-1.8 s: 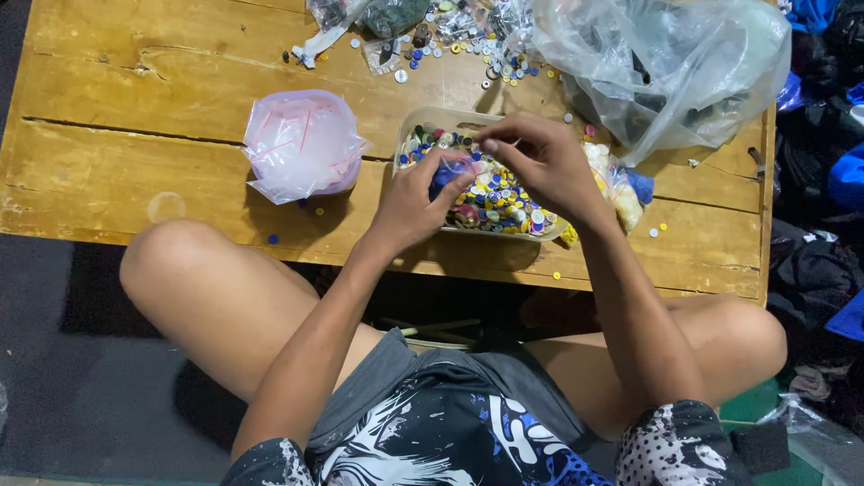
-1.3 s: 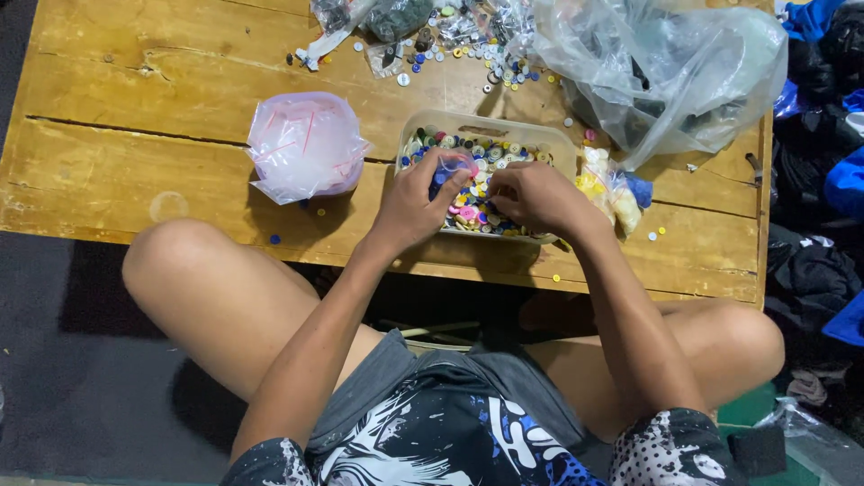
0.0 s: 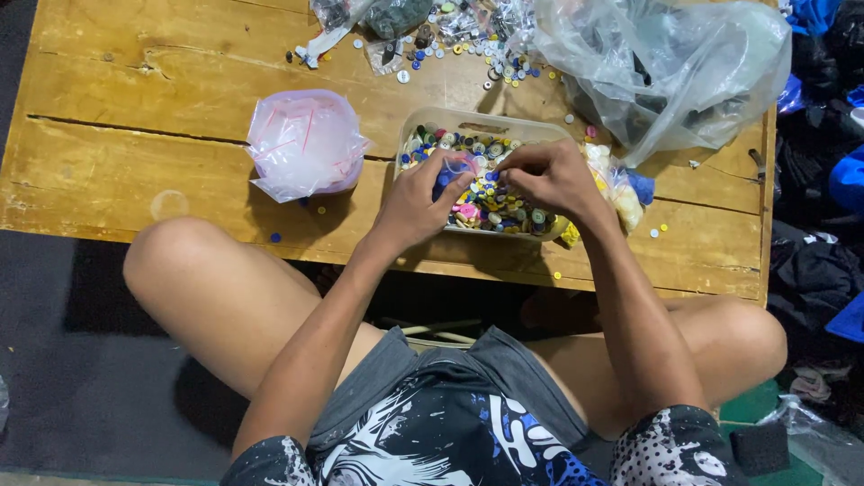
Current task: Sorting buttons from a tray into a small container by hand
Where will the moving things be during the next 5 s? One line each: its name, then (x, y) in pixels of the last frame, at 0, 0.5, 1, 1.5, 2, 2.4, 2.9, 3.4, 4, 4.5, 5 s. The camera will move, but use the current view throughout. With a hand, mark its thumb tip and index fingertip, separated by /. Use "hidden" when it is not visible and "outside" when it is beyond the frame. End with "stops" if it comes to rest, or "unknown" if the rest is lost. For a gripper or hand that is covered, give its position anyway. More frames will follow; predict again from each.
left hand: (471, 174)/(467, 159) (477, 192)/(471, 171) (460, 166)/(459, 144) (453, 158)/(455, 152) (464, 191)/(462, 151) (460, 175)/(455, 156) (468, 176)/(454, 154) (468, 180)/(456, 160) (463, 197)/(463, 166) (463, 197)/(464, 156) (465, 187)/(470, 163)
right hand: (502, 172)/(496, 172) (484, 163)/(478, 161) (507, 179)/(496, 169) (491, 162)/(489, 154) (488, 145)/(475, 138) (486, 185)/(484, 169) (484, 179)/(486, 170) (485, 178)/(484, 166) (469, 161)/(450, 129) (479, 179)/(462, 169) (477, 177)/(467, 164)

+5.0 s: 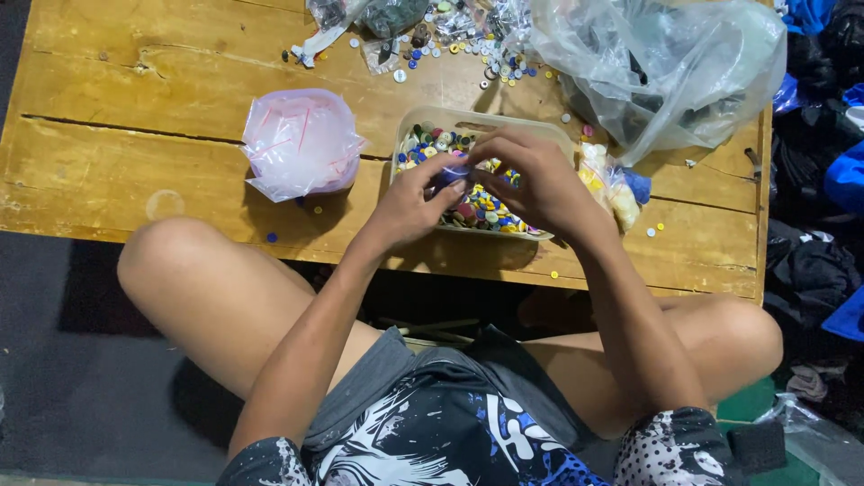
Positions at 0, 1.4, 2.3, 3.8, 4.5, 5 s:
small zip bag of blue buttons: (450, 177) (445, 173) (455, 174) (459, 190) (433, 170) (446, 174)
left hand: (461, 186)/(467, 162) (471, 182)/(463, 160) (461, 193)/(468, 153) (462, 209)/(471, 173) (457, 163)/(451, 157) (464, 186)/(458, 164)
right hand: (474, 176)/(463, 162) (496, 165)/(489, 155) (506, 160)/(479, 144) (471, 179)/(464, 169) (483, 190)/(481, 181) (489, 155)/(486, 145)

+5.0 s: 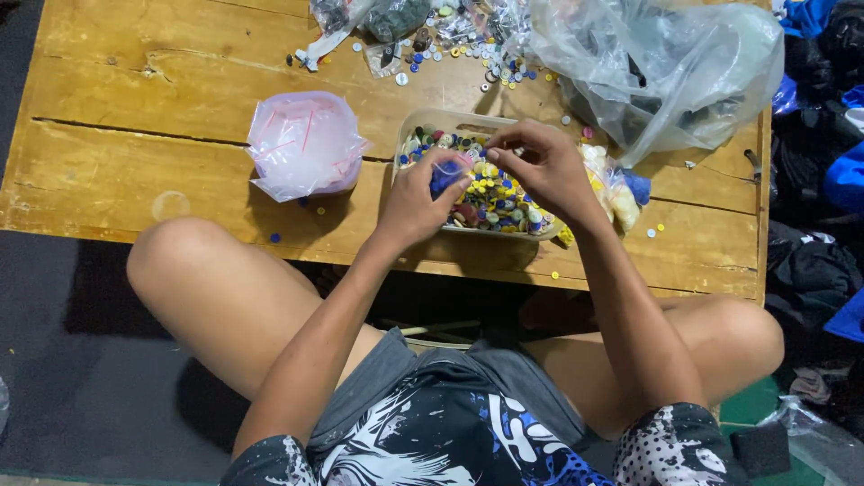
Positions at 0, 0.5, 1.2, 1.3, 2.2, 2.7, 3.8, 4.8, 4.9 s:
small zip bag of blue buttons: (448, 174) (458, 177) (479, 176) (483, 176) (636, 242) stops
small clear zip bag: hidden hidden hidden hidden hidden hidden (400, 164) (474, 209) (477, 215)
left hand: (466, 187)/(460, 164) (480, 182)/(489, 164) (491, 189)/(491, 163) (500, 191)/(497, 158) (227, 314)/(187, 275) (186, 356)/(203, 298) (387, 187)/(393, 173) (486, 208)/(484, 202) (482, 214)/(484, 208)
right hand: (491, 156)/(488, 146) (486, 168)/(478, 158) (501, 164)/(500, 155) (505, 164)/(506, 155) (656, 215)/(643, 202) (615, 173)/(611, 160) (434, 182)/(426, 169) (500, 214)/(488, 203) (499, 223)/(488, 207)

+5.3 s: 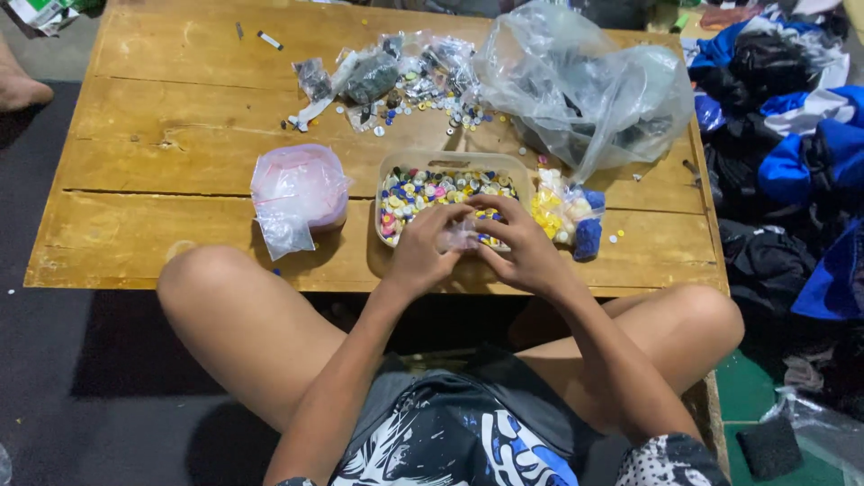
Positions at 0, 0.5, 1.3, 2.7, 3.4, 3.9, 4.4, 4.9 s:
small clear zip bag: (458, 235) (463, 239) (451, 234) (419, 207) (426, 215) (422, 207) (427, 208) (439, 213)
left hand: (461, 246)/(473, 209) (473, 250)/(484, 205) (461, 249)/(471, 210) (430, 225)/(430, 181) (432, 235)/(434, 193) (426, 225)/(429, 185) (436, 228)/(436, 184) (455, 223)/(448, 189)
right hand: (474, 242)/(470, 232) (466, 253)/(467, 255) (467, 244)/(459, 246) (484, 197)/(472, 183) (490, 187)/(472, 175) (487, 202)/(479, 196) (482, 211)/(472, 204) (473, 199)/(470, 190)

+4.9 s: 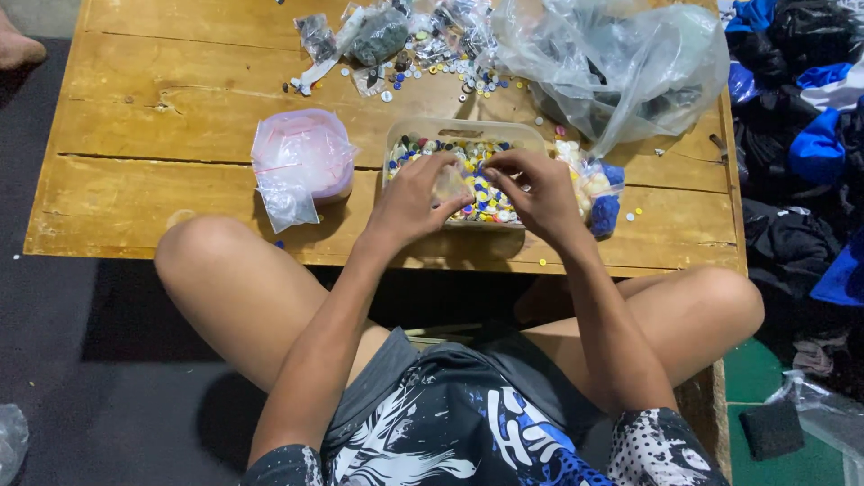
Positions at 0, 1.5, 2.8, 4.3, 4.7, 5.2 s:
small clear zip bag: (450, 186) (466, 188) (446, 183) (443, 165) (451, 172) (456, 183)
left hand: (466, 198)/(461, 160) (464, 209)/(469, 168) (468, 192)/(459, 167) (467, 165)/(455, 145) (475, 173)/(468, 153) (469, 202)/(467, 161)
right hand: (487, 172)/(484, 162) (493, 186)/(491, 174) (492, 193)/(490, 186) (476, 196)/(471, 186) (494, 169)/(485, 159) (487, 176)/(474, 165)

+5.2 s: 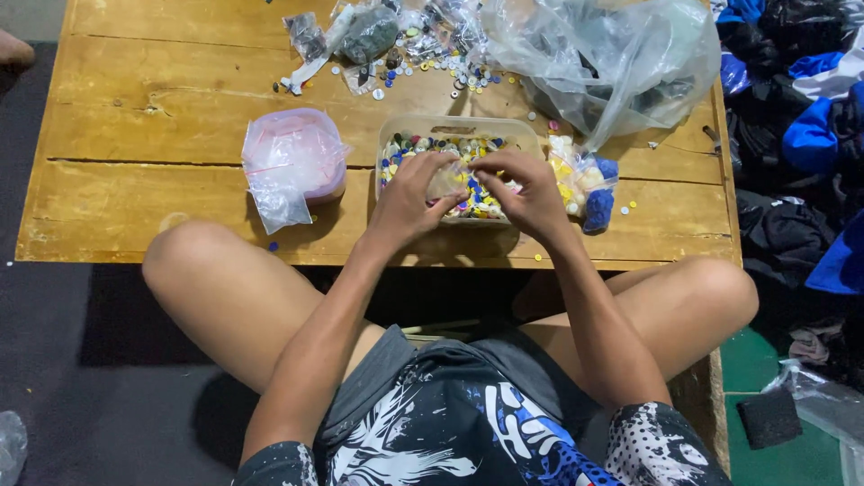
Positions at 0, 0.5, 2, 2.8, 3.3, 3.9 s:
small clear zip bag: (448, 180) (441, 174) (428, 160) (454, 174) (458, 168) (468, 176)
left hand: (462, 199)/(459, 157) (460, 192)/(448, 152) (453, 161)/(438, 134) (452, 195)/(453, 154) (467, 200)/(455, 143) (466, 207)/(467, 177)
right hand: (479, 172)/(466, 162) (476, 196)/(468, 176) (456, 208)/(450, 196) (472, 171)/(470, 164) (480, 173)/(478, 167) (491, 166)/(483, 159)

